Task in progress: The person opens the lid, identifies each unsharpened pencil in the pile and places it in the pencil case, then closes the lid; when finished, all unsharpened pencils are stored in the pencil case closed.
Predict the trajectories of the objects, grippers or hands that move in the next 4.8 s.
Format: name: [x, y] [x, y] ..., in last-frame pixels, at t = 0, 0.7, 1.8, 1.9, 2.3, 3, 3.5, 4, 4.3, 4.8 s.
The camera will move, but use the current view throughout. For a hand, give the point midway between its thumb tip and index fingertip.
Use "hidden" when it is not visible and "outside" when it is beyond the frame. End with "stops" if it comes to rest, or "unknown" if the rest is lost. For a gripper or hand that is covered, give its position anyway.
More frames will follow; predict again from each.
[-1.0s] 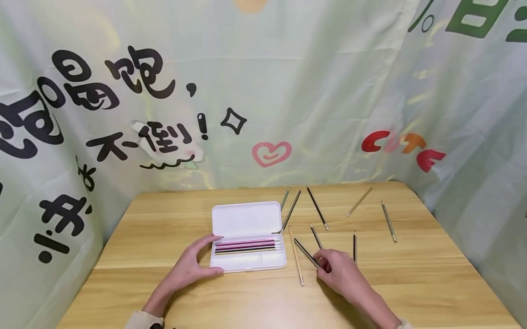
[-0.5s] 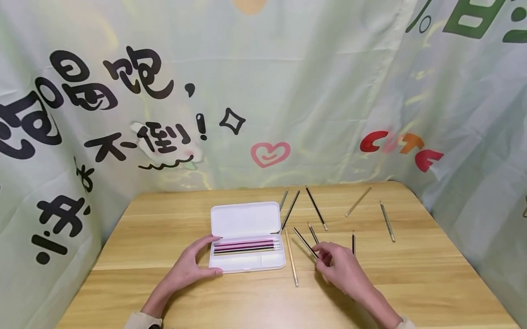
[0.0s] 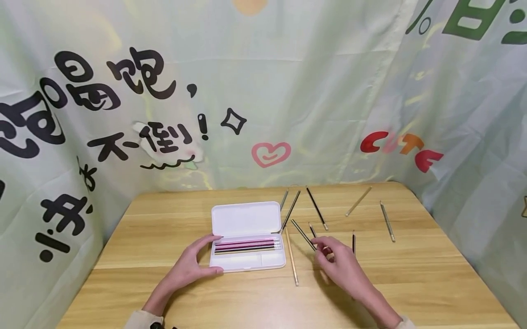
black striped pencil: [310, 242] [267, 236] [247, 240] stops
dark blue pencil: [291, 210] [291, 210] [291, 210] [291, 210] [291, 210] [291, 210] [290, 212] [298, 212] [300, 214] [305, 200]
light wooden pencil: [292, 258] [292, 258] [292, 258] [292, 258] [292, 258] [292, 258] [292, 258] [302, 259] [311, 261] [311, 259]
right hand: [318, 249] [280, 240] [259, 241] [259, 241] [257, 242] [281, 221] [293, 205] [303, 218] [303, 217] [313, 209]

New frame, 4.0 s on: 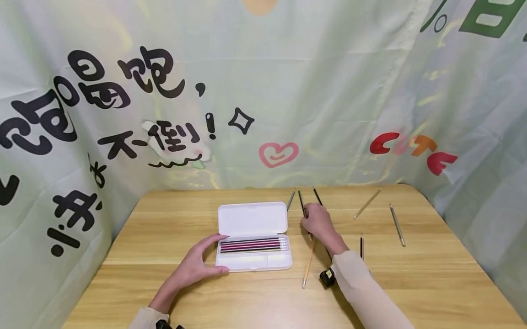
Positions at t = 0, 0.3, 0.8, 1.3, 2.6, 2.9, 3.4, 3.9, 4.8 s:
dark blue pencil: [305, 213] [306, 215] [312, 201] [315, 199] [277, 243] [264, 247] [251, 250] stops
right hand: [309, 219] [310, 218] [320, 210] [331, 205] [294, 241] [283, 245] [270, 249] [273, 237] [291, 218]

